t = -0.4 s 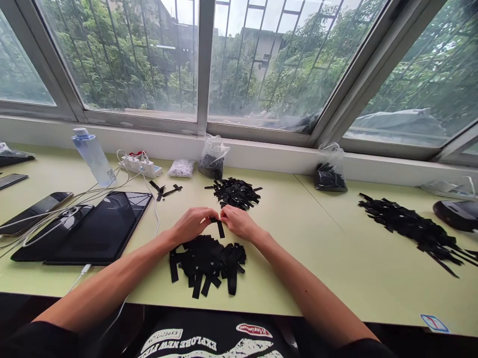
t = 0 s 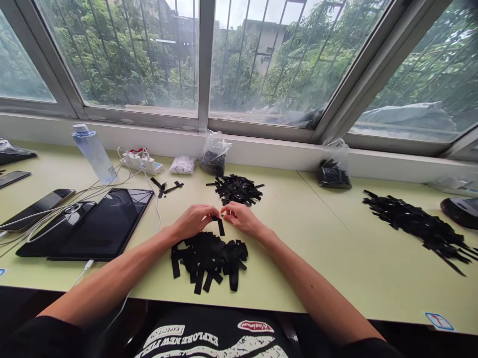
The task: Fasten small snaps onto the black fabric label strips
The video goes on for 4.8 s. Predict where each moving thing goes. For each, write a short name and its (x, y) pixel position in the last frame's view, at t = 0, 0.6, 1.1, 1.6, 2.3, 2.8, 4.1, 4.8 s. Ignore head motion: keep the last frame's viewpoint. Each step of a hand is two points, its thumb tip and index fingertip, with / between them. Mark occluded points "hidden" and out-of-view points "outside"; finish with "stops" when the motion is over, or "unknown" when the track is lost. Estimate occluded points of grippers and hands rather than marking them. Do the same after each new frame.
black fabric label strip: (220, 225) (220, 222) (221, 221) (221, 220) (219, 220) (222, 220) (243, 196) hidden
left hand: (210, 218)/(219, 220) (208, 216)/(219, 218) (212, 214)/(218, 215) (213, 213)/(217, 212) (216, 214)/(219, 212) (215, 214)/(218, 213) (216, 212)/(219, 211) (217, 210)/(219, 210)
right hand: (226, 215)/(222, 216) (226, 216)/(225, 219) (222, 210)/(223, 211) (222, 212)/(221, 210) (223, 213)/(218, 213) (220, 214)/(218, 212) (243, 194)/(242, 192) (220, 242)/(224, 242)

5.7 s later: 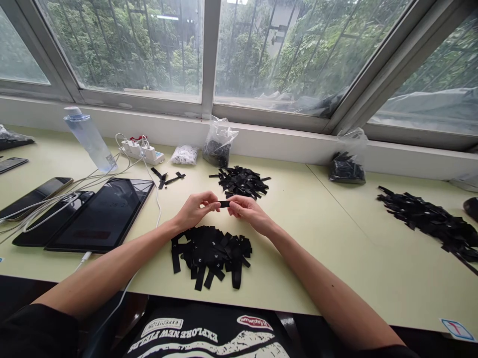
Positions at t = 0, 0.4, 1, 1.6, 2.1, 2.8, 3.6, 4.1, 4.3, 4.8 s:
right hand: (230, 204)/(227, 210) (226, 207)/(224, 205) (223, 212)/(218, 203) (231, 201)/(231, 200) (227, 206)/(229, 205) (226, 209)/(221, 210) stops

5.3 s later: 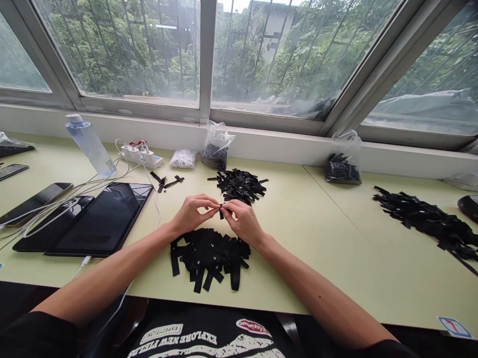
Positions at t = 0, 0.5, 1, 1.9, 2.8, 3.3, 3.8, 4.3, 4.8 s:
black fabric label strip: (221, 211) (221, 210) (221, 207) (220, 211) (220, 202) (216, 199) (216, 208) (217, 209) (212, 204)
left hand: (218, 211)/(222, 211) (218, 210)/(222, 208) (219, 211)/(220, 213) (213, 212)/(216, 213) (221, 209)/(220, 221) (216, 200)/(219, 211) (213, 198)/(214, 200) (212, 209)/(222, 213) (213, 206)/(211, 208)
right hand: (223, 210)/(219, 212) (223, 210)/(219, 212) (221, 211)/(220, 216) (226, 214)/(224, 218) (232, 205)/(223, 203) (224, 212)/(216, 208) (230, 202)/(226, 199) (229, 201)/(221, 199) (226, 202)/(224, 206)

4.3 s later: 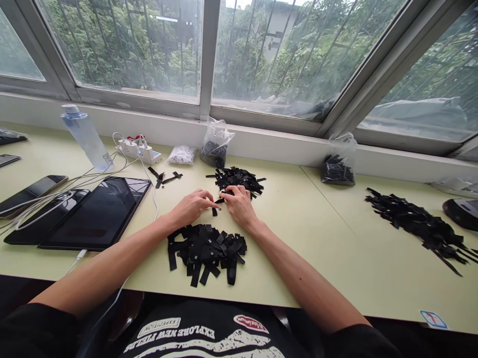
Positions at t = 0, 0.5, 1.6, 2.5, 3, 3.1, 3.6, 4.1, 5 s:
black fabric label strip: (215, 206) (210, 200) (209, 200) (215, 207) (217, 207) (218, 205) (227, 201) (225, 204) (219, 205)
left hand: (210, 205)/(220, 209) (211, 203)/(209, 205) (213, 201)/(217, 197) (219, 207)/(224, 195) (220, 207)/(225, 194) (217, 201)/(221, 188) (220, 210)/(222, 209) (221, 210)/(219, 210) (220, 201)/(221, 201)
right hand: (227, 199)/(219, 196) (224, 199)/(222, 203) (221, 202)/(219, 200) (220, 201)/(220, 199) (222, 199)/(219, 198) (224, 198)/(221, 197) (234, 199)/(233, 197) (230, 202)/(227, 200) (223, 205)/(223, 204)

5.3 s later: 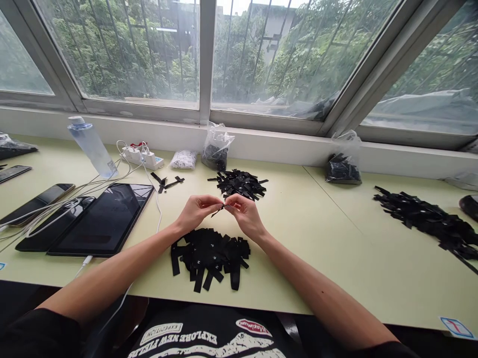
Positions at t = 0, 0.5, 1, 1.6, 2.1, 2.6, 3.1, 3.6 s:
black fabric label strip: (220, 209) (222, 210) (226, 205) (247, 182) hidden hidden hidden hidden
black fabric label strip: hidden hidden hidden hidden hidden hidden (221, 231) (219, 216)
right hand: (225, 205)/(226, 206) (225, 205)/(225, 207) (226, 206)/(224, 208) (248, 188)/(244, 178) (221, 232)/(220, 229) (219, 240)/(216, 232) (222, 227)/(224, 227) (227, 207)/(226, 209)

